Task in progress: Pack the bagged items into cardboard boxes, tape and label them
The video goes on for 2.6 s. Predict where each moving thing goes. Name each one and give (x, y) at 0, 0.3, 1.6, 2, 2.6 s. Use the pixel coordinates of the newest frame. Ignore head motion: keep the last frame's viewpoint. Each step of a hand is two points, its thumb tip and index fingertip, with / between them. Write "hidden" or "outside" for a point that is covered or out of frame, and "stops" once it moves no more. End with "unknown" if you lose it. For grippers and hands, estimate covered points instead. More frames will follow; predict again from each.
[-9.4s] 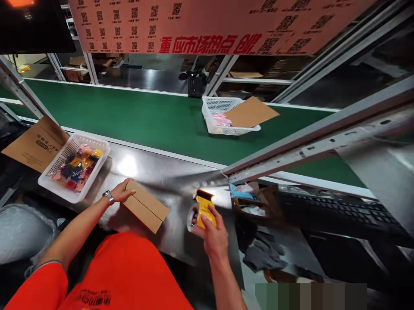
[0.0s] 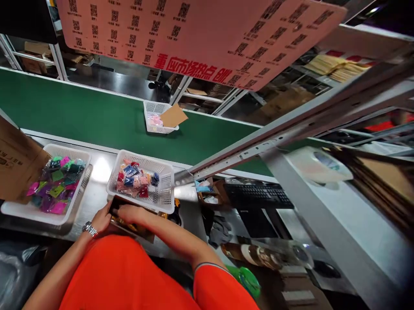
bunch of bagged orange and yellow items: (131, 224) (124, 218) (124, 218) (124, 218) hidden
bunch of bagged red items: (145, 189) (144, 180) (161, 175) (122, 225) (119, 218)
right hand: (122, 219)/(115, 217) (142, 189)/(139, 180) (160, 181)/(161, 174) (139, 223)/(132, 216) (143, 239)/(130, 208)

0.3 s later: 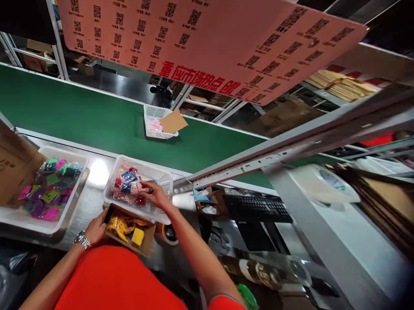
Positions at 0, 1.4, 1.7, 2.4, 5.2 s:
bunch of bagged red items: (142, 195) (162, 189) (120, 240) (118, 234) hidden
bunch of bagged blue and pink items: (128, 181) (128, 181) (128, 181) (128, 181) (118, 225)
right hand: (139, 197)/(136, 187) (159, 191)/(160, 183) (134, 234)/(128, 226) (138, 253)/(126, 218) (123, 233)/(116, 216)

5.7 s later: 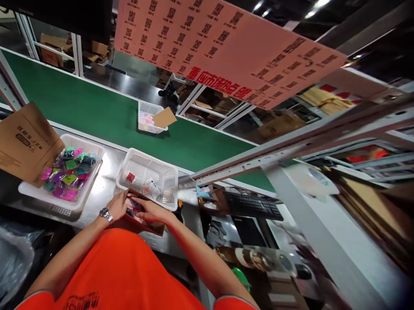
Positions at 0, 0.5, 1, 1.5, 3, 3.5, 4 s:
small cardboard box: (144, 215) (143, 213) (142, 216) (144, 221) (141, 213) (127, 212) (129, 209)
bunch of bagged blue and pink items: (135, 208) (145, 211) (146, 214) (148, 215) (132, 207) stops
left hand: (125, 203)/(127, 192) (137, 210)/(141, 207) (133, 217)/(137, 212) (133, 215)/(137, 211) (136, 217)/(134, 224) (118, 216)/(108, 196) (128, 209)/(116, 201)
right hand: (139, 216)/(130, 199) (152, 207)/(147, 207) (146, 192)/(144, 190) (132, 182)/(131, 183) (142, 211)/(143, 206) unknown

